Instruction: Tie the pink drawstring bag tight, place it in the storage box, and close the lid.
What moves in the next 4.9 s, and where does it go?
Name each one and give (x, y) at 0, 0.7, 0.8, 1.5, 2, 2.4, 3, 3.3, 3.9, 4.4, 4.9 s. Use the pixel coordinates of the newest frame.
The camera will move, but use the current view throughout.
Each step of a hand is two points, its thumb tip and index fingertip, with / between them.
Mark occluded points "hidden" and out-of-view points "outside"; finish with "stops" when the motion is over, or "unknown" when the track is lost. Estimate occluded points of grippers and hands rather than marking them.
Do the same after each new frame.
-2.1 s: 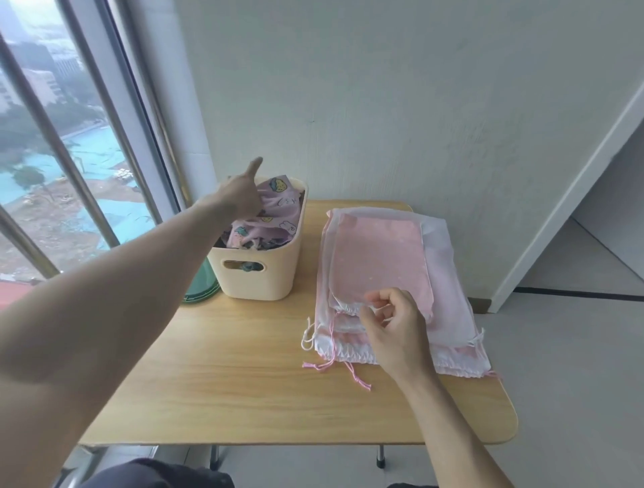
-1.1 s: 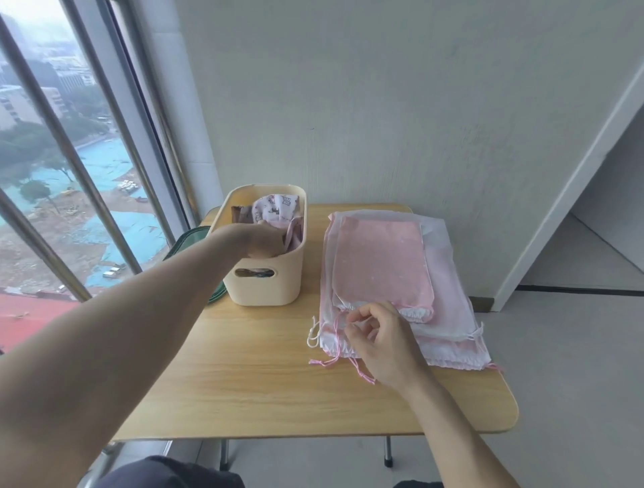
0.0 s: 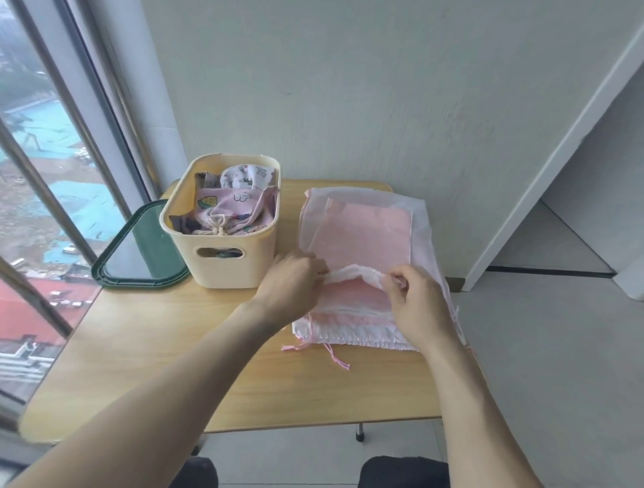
small pink drawstring bag: (362, 247) (329, 259) (333, 259) (346, 265) (342, 269) (339, 270) (349, 264) (349, 271) (335, 276) (323, 290) (329, 297)
left hand: (315, 277)/(325, 270) (267, 294)/(281, 293) (265, 290)/(274, 298) (287, 300)/(267, 319) (326, 326)/(325, 309) (312, 323)/(316, 311) (288, 297)/(288, 291) (274, 269)/(263, 303) (253, 251)/(229, 282) (266, 281)/(236, 297) (263, 246)/(266, 279)
right hand: (385, 279)/(385, 278) (393, 295)/(396, 282) (402, 292)/(405, 280) (408, 295)/(415, 291) (429, 308)/(430, 315) (515, 285)/(513, 295) (414, 311)/(407, 321) (428, 302)/(443, 342) (481, 269)/(486, 291) (415, 306)/(404, 320) (385, 279)/(371, 281)

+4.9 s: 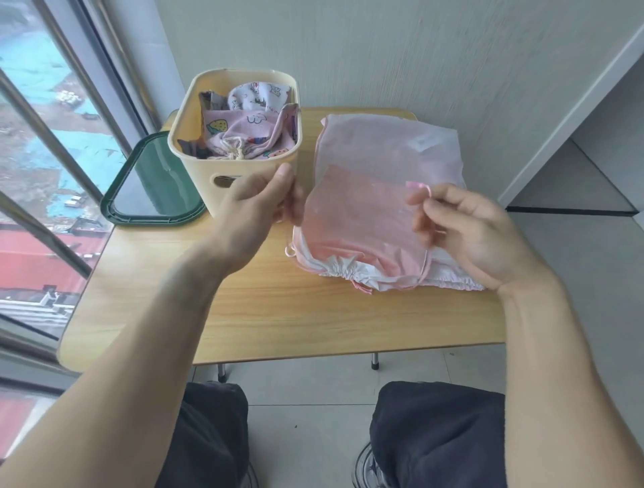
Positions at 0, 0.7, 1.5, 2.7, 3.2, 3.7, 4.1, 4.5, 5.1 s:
small pink drawstring bag: (363, 227) (359, 226) (367, 219) (360, 225) (359, 225) (359, 226) (377, 234) (376, 245) (387, 236)
left hand: (290, 170)/(295, 208) (302, 213)/(290, 268) (329, 199)/(325, 219) (340, 240)/(330, 262) (339, 239)/(333, 259) (346, 246)/(332, 263) (343, 215)/(341, 229) (334, 221)/(339, 240) (372, 238)/(356, 251)
right hand: (426, 206)/(410, 209) (366, 210)/(366, 234) (337, 225)/(353, 222) (406, 192)/(418, 229) (388, 256)/(410, 290) (398, 188)/(389, 209) (360, 240)/(380, 266) (368, 244)/(375, 273) (354, 230)/(354, 261)

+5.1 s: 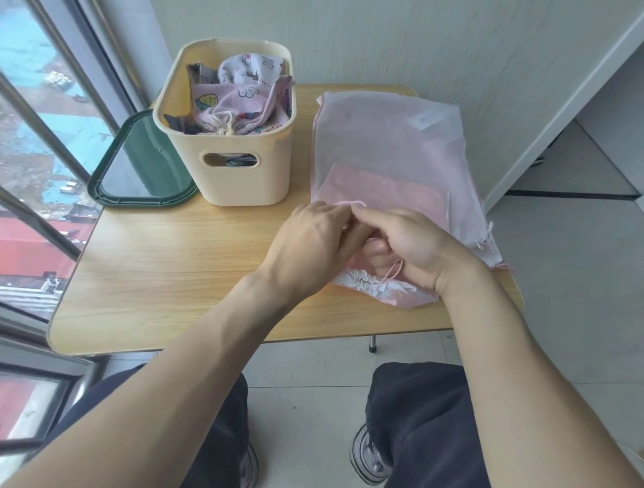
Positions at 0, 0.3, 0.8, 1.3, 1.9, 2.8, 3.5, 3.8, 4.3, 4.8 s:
small pink drawstring bag: (384, 216) (380, 219) (380, 220) (383, 231) (381, 223) (377, 213) (375, 223) (372, 220) (366, 221) (362, 215)
left hand: (370, 219)/(353, 232) (363, 215)/(315, 245) (343, 236)/(331, 253) (366, 247)/(342, 256) (367, 222)/(373, 219) (346, 226)/(345, 241) (336, 221)/(328, 236) (299, 223)/(291, 235) (370, 267)/(334, 278) (374, 268)/(358, 258)
right hand: (350, 210)/(350, 242) (356, 211)/(342, 240) (353, 220)/(341, 244) (371, 201)/(352, 229) (374, 203)/(356, 219) (344, 240)/(350, 239) (474, 168)/(492, 193) (442, 195)/(449, 217) (431, 195)/(426, 222) (369, 268)/(371, 257)

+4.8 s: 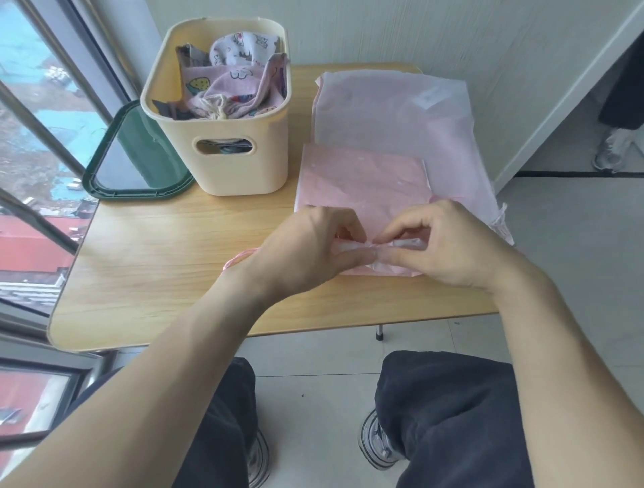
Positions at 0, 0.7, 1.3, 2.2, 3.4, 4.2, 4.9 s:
small pink drawstring bag: (364, 201) (365, 202) (353, 201) (360, 209) (340, 204) (372, 203) (374, 201)
left hand: (378, 256)/(361, 246) (327, 219)/(319, 229) (352, 213)/(351, 234) (362, 244)/(357, 259) (342, 228)/(351, 234) (342, 204)/(333, 221) (335, 201)/(319, 218)
right hand: (373, 256)/(375, 245) (384, 241)/(393, 239) (343, 252)/(357, 249) (355, 224)/(367, 232) (340, 193)/(346, 203) (331, 236)/(341, 238) (329, 233)/(335, 239)

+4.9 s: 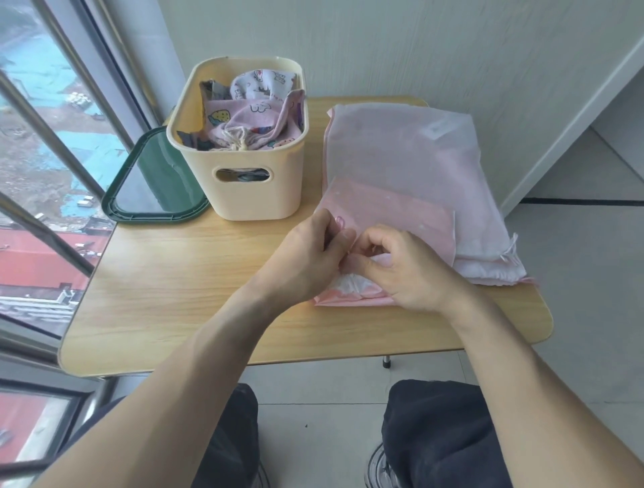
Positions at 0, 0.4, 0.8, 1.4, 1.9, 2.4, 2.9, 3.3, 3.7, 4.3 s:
small pink drawstring bag: (387, 229) (384, 231) (381, 232) (372, 229) (365, 227) (361, 222) (364, 223) (376, 234) (383, 247) (371, 257)
left hand: (349, 228)/(333, 245) (341, 223)/(330, 240) (334, 222)/(324, 237) (332, 219)/(328, 245) (332, 222)/(331, 242) (315, 213)/(311, 236) (317, 225)/(312, 241) (319, 220)/(308, 235) (355, 227)/(325, 250) (346, 221)/(305, 214)
right hand: (342, 260)/(348, 266) (342, 251)/(352, 262) (341, 250)/(348, 262) (336, 254)/(346, 250) (333, 250)/(340, 247) (344, 284)/(354, 293) (332, 270)/(330, 284) (338, 264)/(345, 286) (411, 207)/(395, 224) (406, 260)/(406, 257)

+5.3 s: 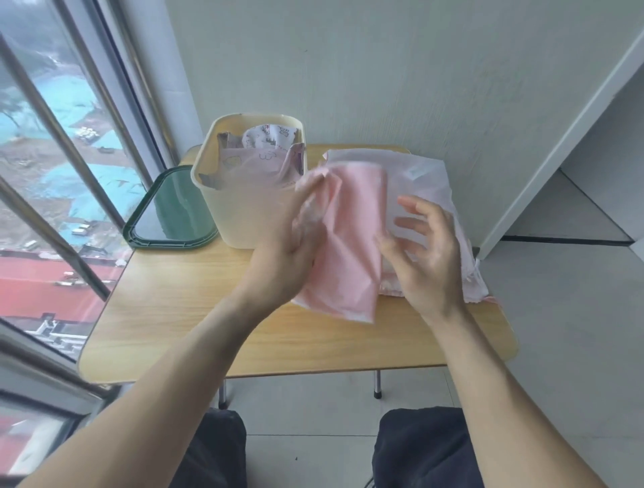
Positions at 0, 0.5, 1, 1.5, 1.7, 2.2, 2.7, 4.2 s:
small pink drawstring bag: (342, 241) (252, 119) (266, 152) (258, 179) (257, 177) (262, 158) stops
white translucent drawstring bag: (408, 201) (408, 201) (408, 201) (408, 201) (408, 201) (408, 201) (408, 201) (383, 211)
left hand: (319, 229)/(324, 184) (229, 94)/(227, 75) (243, 149)/(244, 133) (257, 193)/(250, 179) (249, 184)/(247, 184) (260, 117)/(273, 111) (343, 265)/(343, 248) (314, 216)/(303, 258)
right hand: (381, 230)/(402, 200) (271, 164)/(280, 135) (242, 182)/(247, 157) (261, 201)/(261, 173) (261, 175)/(257, 158) (295, 154)/(299, 132) (384, 262)/(393, 248) (469, 263)/(473, 256)

